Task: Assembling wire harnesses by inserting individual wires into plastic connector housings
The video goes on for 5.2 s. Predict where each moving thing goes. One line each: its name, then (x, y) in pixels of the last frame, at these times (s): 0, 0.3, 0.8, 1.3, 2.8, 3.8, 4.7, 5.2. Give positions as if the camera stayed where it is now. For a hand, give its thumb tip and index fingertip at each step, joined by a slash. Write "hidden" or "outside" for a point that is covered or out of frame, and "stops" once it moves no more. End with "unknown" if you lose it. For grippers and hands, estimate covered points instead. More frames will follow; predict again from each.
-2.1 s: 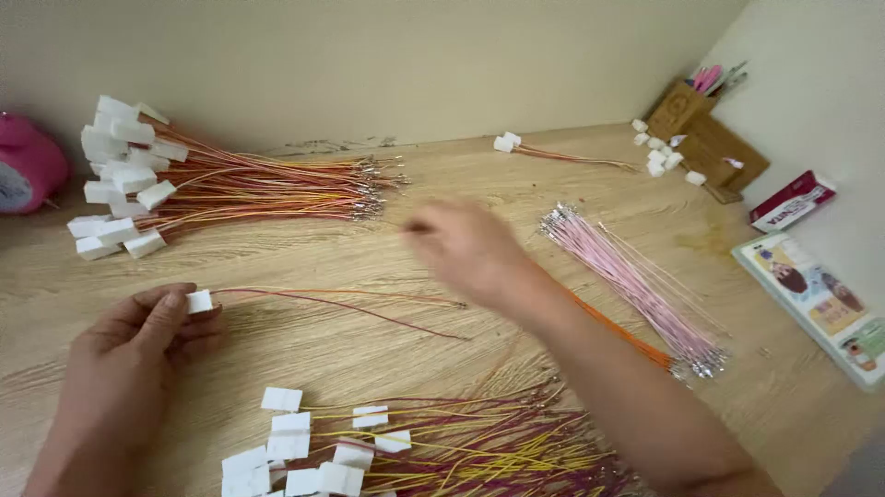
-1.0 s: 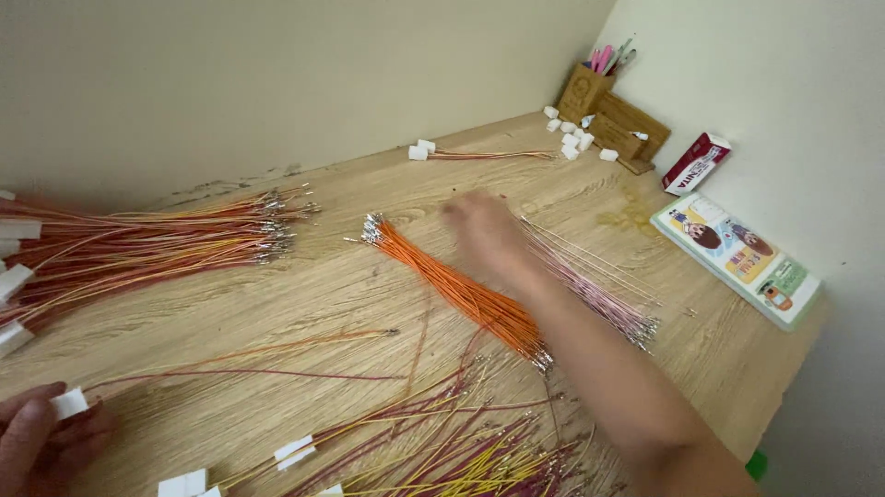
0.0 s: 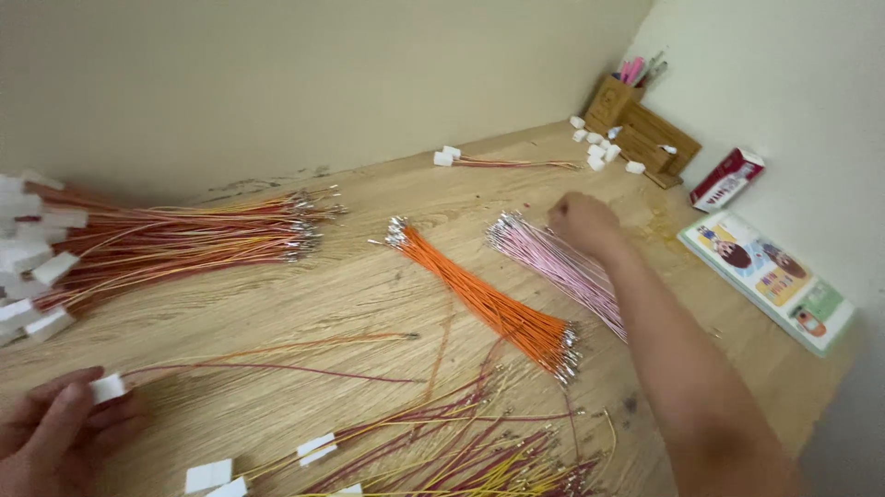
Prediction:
white connector with wires: (108, 388) (123, 385) (156, 363) (140, 360) (147, 362) (66, 370) outside outside
thin cream wire: (622, 262) (573, 207) (286, 299) (251, 350) (269, 345) hidden hidden hidden
left hand: (77, 390)/(98, 378) (85, 391)/(108, 376) (99, 374)/(122, 359) (88, 370)/(123, 358) (92, 369)/(122, 359) (12, 379)/(36, 367) (185, 386)/(192, 350) (235, 421)/(248, 385)
right hand: (554, 215)/(553, 219) (529, 171)/(519, 170) (204, 312)/(193, 309) (157, 380)/(160, 380) (151, 372)/(160, 376) (198, 345)/(199, 335) (313, 463)/(330, 442) (347, 471)/(338, 447)

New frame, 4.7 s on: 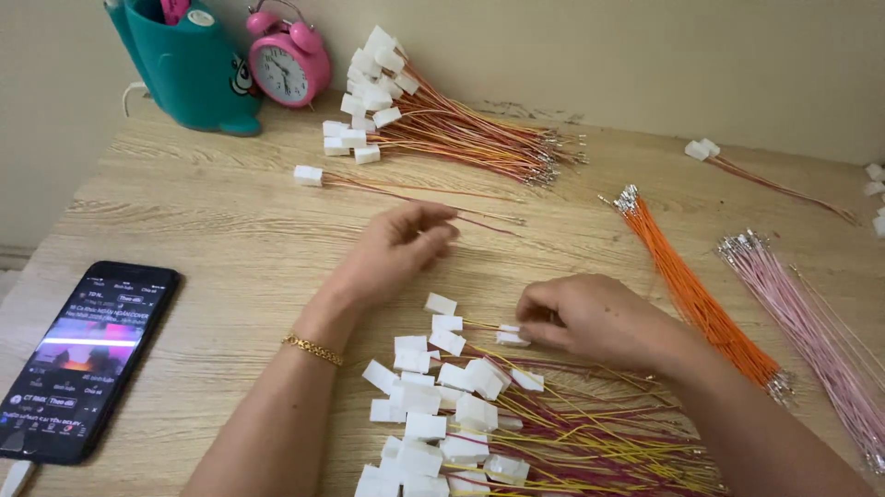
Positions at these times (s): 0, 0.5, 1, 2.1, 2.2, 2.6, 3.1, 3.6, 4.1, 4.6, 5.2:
white connector with wires: (512, 334) (508, 340) (505, 245) (415, 212) (401, 203) (386, 203) (388, 207) (402, 221) (392, 208) (376, 213) (381, 215)
left hand: (448, 234)/(457, 212) (473, 276)/(483, 257) (477, 254)/(486, 220) (412, 210)/(420, 200) (401, 207)/(408, 197) (375, 214)/(383, 190) (377, 209)/(380, 184) (396, 226)/(405, 211) (382, 207)/(389, 187) (363, 218)/(375, 203) (369, 219)/(379, 204)
right hand: (519, 336)/(529, 331) (531, 360)/(526, 340) (533, 264)/(516, 246) (610, 258)/(599, 270) (611, 248)/(602, 269) (595, 247)/(587, 248) (609, 243)/(603, 236) (638, 220)/(636, 212) (631, 218)/(629, 208) (678, 204)/(670, 205) (656, 231)/(674, 248)

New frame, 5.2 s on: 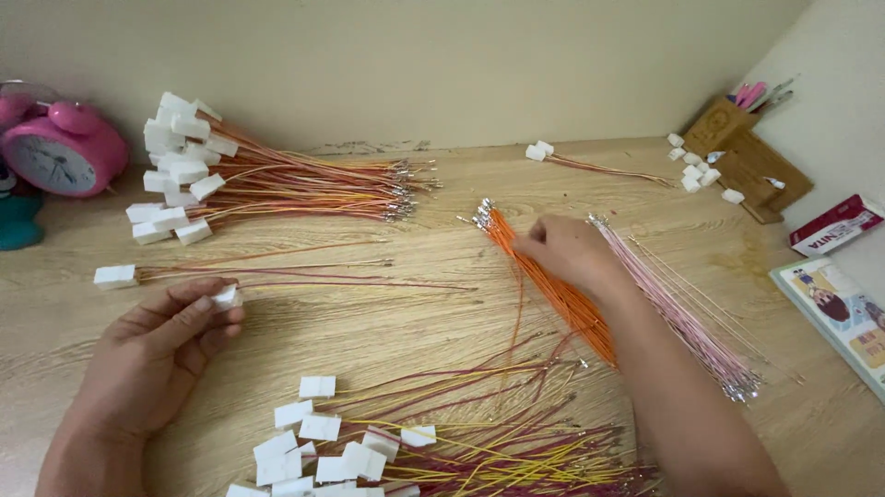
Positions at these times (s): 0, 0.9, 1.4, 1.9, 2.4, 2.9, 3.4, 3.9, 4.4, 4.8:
right hand: (512, 241)/(533, 251) (568, 335)/(561, 324) (578, 321)/(573, 327) (608, 373)/(607, 373) (572, 397)/(566, 392) (598, 360)/(623, 361) (585, 358)/(588, 353) (545, 351)/(561, 355) (550, 355)/(554, 352) (585, 326)/(581, 327)

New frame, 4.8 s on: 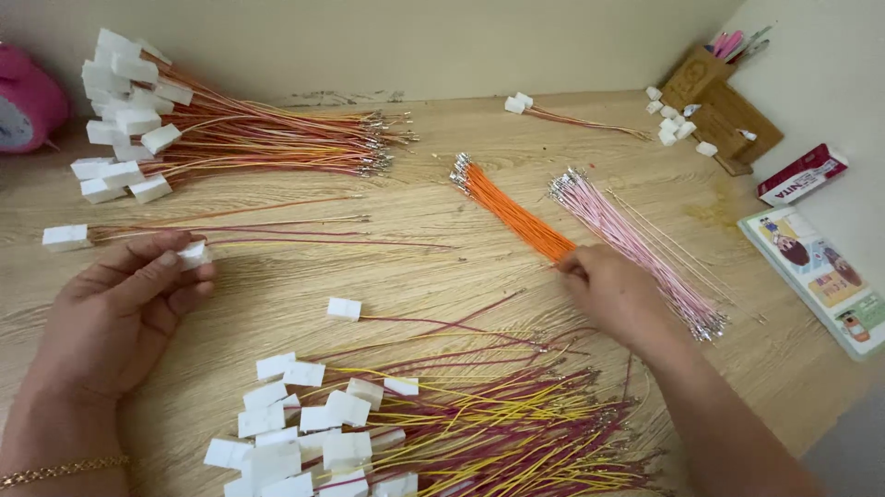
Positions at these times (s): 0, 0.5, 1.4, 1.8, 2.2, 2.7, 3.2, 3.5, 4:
white connector with wires: (194, 254) (196, 252) (195, 253) (197, 256) (209, 254) (213, 247) (202, 249) stops
white connector with red and yellow wires: (344, 308) (342, 313) (302, 374) stops
single orange wire: hidden hidden (521, 233) (533, 222) (493, 199) (341, 242) (344, 236) stops
left hand: (178, 263)/(183, 242) (180, 262)/(183, 242) (177, 262)/(190, 243) (181, 264)/(193, 245) (190, 260)/(198, 240) (207, 247)/(210, 237) (185, 255)/(192, 232) (188, 257)/(196, 231) (176, 251)/(190, 227)
right hand: (562, 274)/(558, 276) (386, 358)/(391, 332) (469, 200)/(485, 199) (504, 186)/(508, 192) (419, 177)/(414, 168) (233, 235)/(231, 234) (245, 236)/(247, 232) (244, 237)/(246, 235) (243, 245)/(245, 243)

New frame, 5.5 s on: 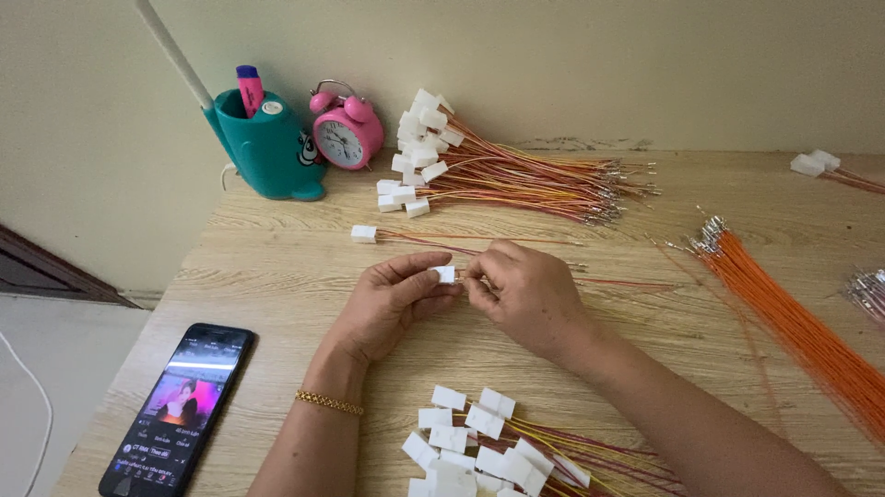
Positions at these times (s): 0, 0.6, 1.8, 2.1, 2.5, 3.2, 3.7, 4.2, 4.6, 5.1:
white connector with wires: (444, 275) (442, 275) (387, 267) (395, 269) (420, 269) (424, 272) (430, 270) (452, 271) (441, 269) (434, 269)
thin cream wire: hidden hidden outside outside outside (578, 289) (556, 297) (560, 293) stops
left hand: (440, 278)/(448, 257) (433, 279)/(446, 258) (376, 263)/(390, 251) (384, 270)/(397, 253) (410, 314)/(409, 274) (424, 272)/(434, 252) (428, 269)/(438, 246) (450, 273)/(453, 267) (437, 268)/(446, 260) (431, 270)/(444, 251)
right hand: (469, 278)/(479, 281) (457, 282)/(454, 274) outside outside outside (491, 274)/(489, 266) (468, 279)/(468, 277) (462, 277)/(463, 283) (470, 282)/(465, 279) (477, 276)/(479, 274)

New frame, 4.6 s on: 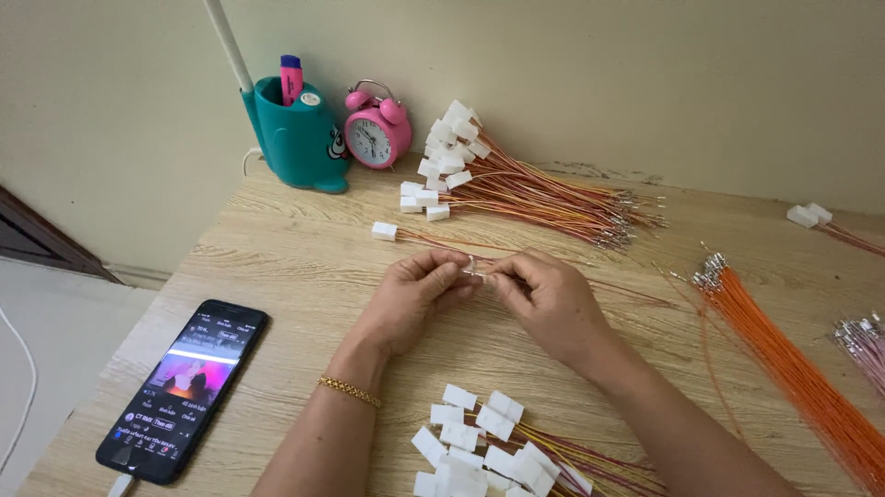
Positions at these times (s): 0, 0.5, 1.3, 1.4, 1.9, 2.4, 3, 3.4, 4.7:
white connector with wires: (467, 266) (460, 266) (468, 271) (471, 273) (473, 280) (418, 232) (398, 216) stops
white connector with red and yellow wires: (505, 406) (505, 406) (505, 406) (505, 406) (505, 406) (505, 406) (505, 406) (505, 406) (506, 363)
left hand: (458, 266)/(467, 260) (454, 267)/(466, 252) (462, 272)/(474, 256) (466, 273)/(476, 257) (467, 277)/(476, 261) (411, 233)/(409, 222) (397, 240)/(383, 214) (462, 263)/(466, 234) (507, 361)/(525, 334)
right hand: (494, 281)/(489, 278) (501, 276)/(501, 275) (500, 277)/(500, 279) (496, 280)/(498, 283) (493, 288)/(495, 289) (526, 270)/(522, 268) (544, 270)/(540, 268) (681, 286)/(679, 279) (553, 383)/(554, 379)

